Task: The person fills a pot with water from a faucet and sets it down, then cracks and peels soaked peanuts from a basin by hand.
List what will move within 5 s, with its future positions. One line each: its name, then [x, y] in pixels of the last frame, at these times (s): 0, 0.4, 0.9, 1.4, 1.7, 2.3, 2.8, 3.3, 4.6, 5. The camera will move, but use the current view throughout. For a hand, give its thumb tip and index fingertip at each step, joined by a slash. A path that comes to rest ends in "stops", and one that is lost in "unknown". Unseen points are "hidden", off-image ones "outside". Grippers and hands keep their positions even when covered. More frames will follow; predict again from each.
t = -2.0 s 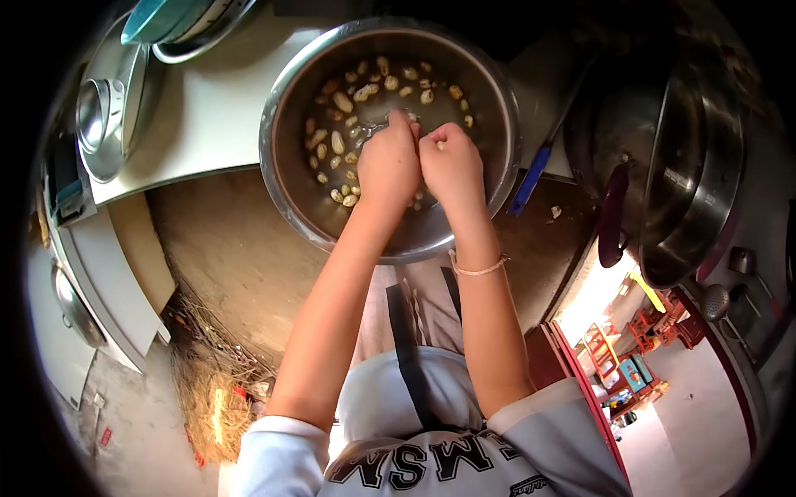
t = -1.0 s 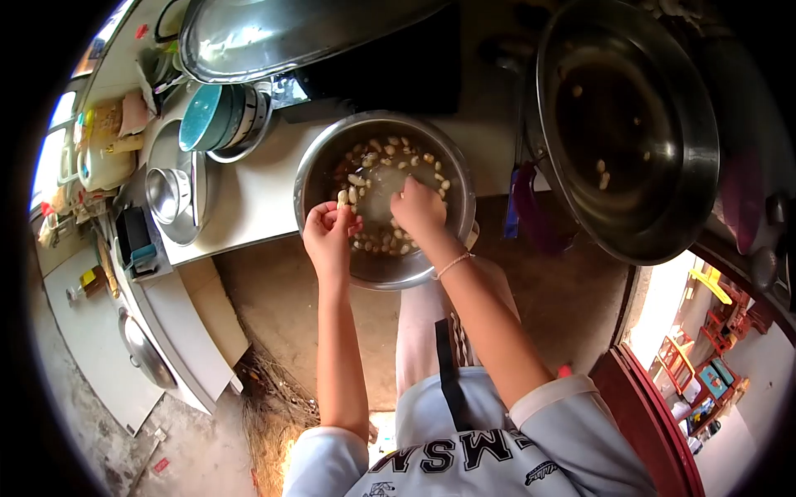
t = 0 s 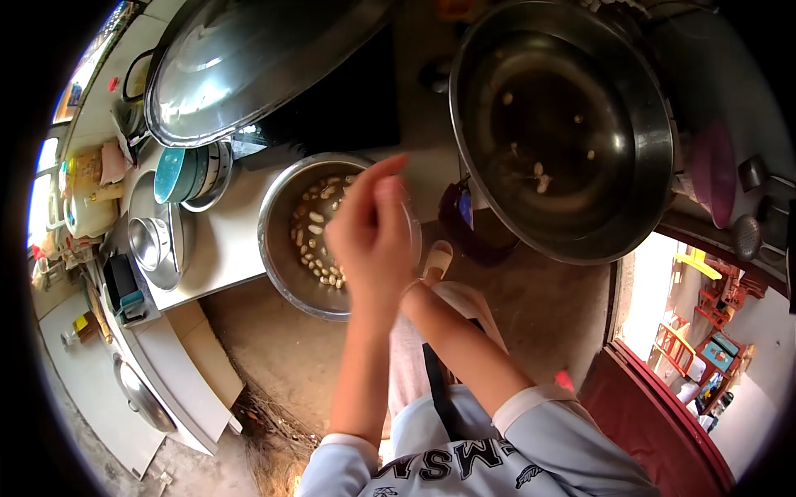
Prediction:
pale peanut in shell: [417, 182] [514, 126] hidden hidden hidden hidden hidden hidden hidden hidden
short plump peanut in shell: hidden hidden [293, 277] [269, 292] [287, 286] [386, 250] hidden hidden hidden hidden
small oval peanut in shell: hidden hidden hidden [322, 241] [315, 246] [301, 254] [287, 263] [250, 315] hidden hidden
long peanut in shell: hidden hidden hidden [337, 254] [330, 260] [316, 270] [302, 281] hidden [275, 288] [276, 277]
small round peanut in shell: hidden hidden hidden hidden hidden hidden hidden hidden [293, 279] [300, 262]
left hand: [399, 187]/[394, 166] [299, 252]/[312, 248] [293, 280]/[292, 265] [270, 302]/[268, 279] [292, 294]/[278, 274] [382, 257]/[363, 233] [303, 332]/[301, 318] [260, 321]/[248, 299] [279, 300]/[256, 280] [271, 290]/[258, 272]
right hand: [350, 240]/[348, 240] [348, 236]/[355, 242] [285, 264]/[280, 258] [323, 236]/[307, 232] [340, 228]/[334, 249] [328, 235]/[316, 239] [294, 247]/[274, 266] [246, 308]/[252, 311] [284, 283]/[280, 266] [288, 261]/[281, 253]

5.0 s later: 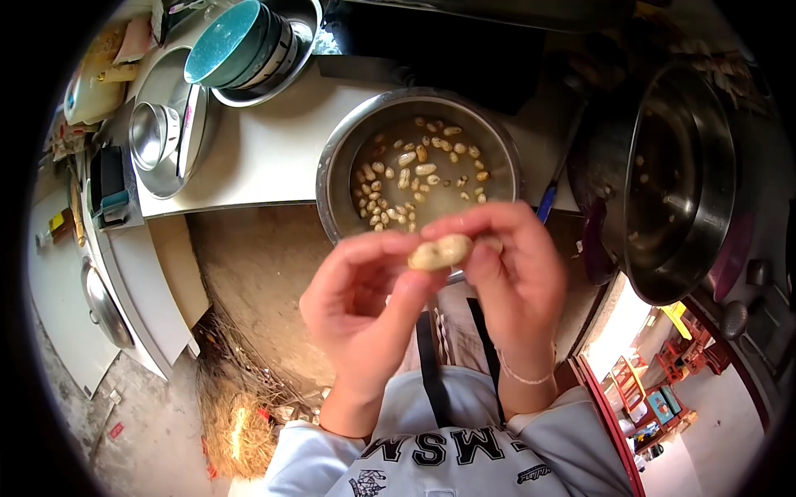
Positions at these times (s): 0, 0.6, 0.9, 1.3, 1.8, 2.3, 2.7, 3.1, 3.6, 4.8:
long peanut in shell: [440, 252] [405, 177] [390, 180] [381, 192] [397, 202] [401, 199] [398, 192] [399, 192] [404, 195] [397, 177]
small round peanut in shell: [493, 245] [425, 187] [408, 173] [394, 192] [405, 200] [413, 196] [412, 193] [406, 187] [411, 198] [439, 170]
left hand: [424, 270]/[406, 235] [407, 185]/[403, 171] [395, 193]/[387, 164] [389, 211]/[374, 170] [410, 227]/[388, 172] [414, 220]/[394, 167] [412, 214]/[394, 164] [407, 208]/[390, 166] [414, 212]/[396, 170] [396, 177]/[415, 158]
right hand: [466, 235]/[458, 220] [418, 169]/[422, 165] [407, 176]/[405, 166] [393, 205]/[400, 183] [405, 209]/[411, 197] [415, 208]/[419, 193] [412, 201]/[418, 188] [410, 196]/[413, 184] [417, 197]/[418, 187] [439, 171]/[437, 160]

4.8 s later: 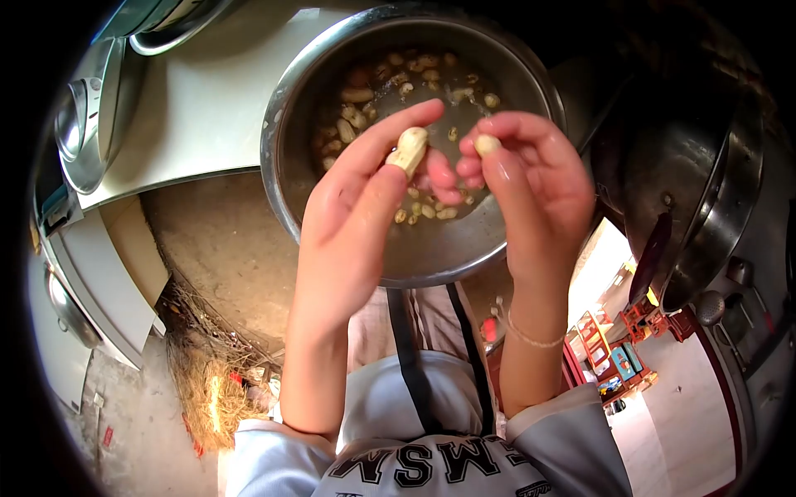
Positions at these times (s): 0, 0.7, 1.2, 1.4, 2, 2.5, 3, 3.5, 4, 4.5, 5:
long peanut in shell: [408, 152] [397, 227] [368, 246] [378, 259] [383, 263] [405, 287] [393, 305] [406, 316] [375, 321] [344, 315] [375, 329]
small round peanut in shell: [486, 145] [424, 244] [402, 273] [417, 275] [406, 278] [410, 340] [411, 319] [416, 350] [390, 330] [411, 290] [422, 319]
left hand: [413, 157]/[439, 117] [434, 300]/[405, 185] [397, 336]/[374, 193] [406, 370]/[388, 204] [423, 339]/[381, 216] [422, 328]/[382, 237] [431, 336]/[354, 243] [437, 344]/[374, 292] [407, 357]/[342, 290] [365, 362]/[347, 253] [403, 384]/[360, 273]
right hand: [488, 149]/[480, 125] [420, 269]/[440, 243] [410, 289]/[427, 264] [408, 296]/[435, 271] [414, 300]/[430, 281] [415, 362]/[434, 333] [413, 354]/[439, 303] [420, 367]/[445, 326] [390, 373]/[412, 311] [414, 330]/[446, 228] [401, 362]/[447, 324]

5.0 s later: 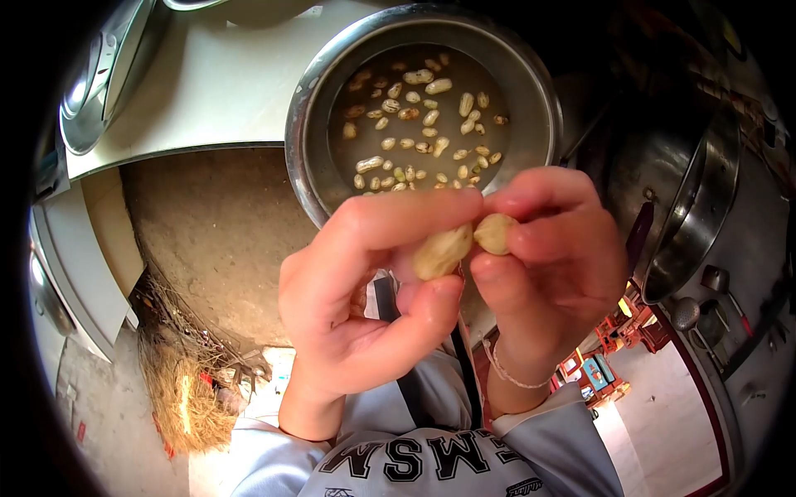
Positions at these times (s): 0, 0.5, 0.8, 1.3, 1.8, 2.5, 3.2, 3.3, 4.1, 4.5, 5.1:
long peanut in shell: [443, 252] [445, 252] [435, 240] [426, 223] [399, 207] [409, 191] [448, 192] [446, 190] [452, 192] [439, 186] [455, 179]
small round peanut in shell: [495, 234] [490, 243] [482, 223] [469, 208] [447, 208] [457, 193] [487, 201] [476, 206] [497, 207] [475, 192] [488, 168]
left hand: [468, 308]/[429, 201] [461, 282]/[424, 203] [442, 260]/[419, 191] [432, 228]/[417, 164] [363, 216]/[410, 161] [360, 187]/[418, 143] [405, 188]/[455, 151] [407, 189]/[456, 153] [416, 203]/[455, 146] [409, 208]/[443, 153] [425, 198]/[456, 137]
right hand: [472, 279]/[517, 237] [486, 264]/[507, 235] [483, 239]/[501, 210] [469, 225]/[497, 200] [440, 238]/[475, 198] [442, 226]/[474, 192] [487, 216]/[513, 194] [483, 215]/[511, 196] [493, 209]/[517, 192] [474, 214]/[497, 191] [497, 179]/[507, 162]

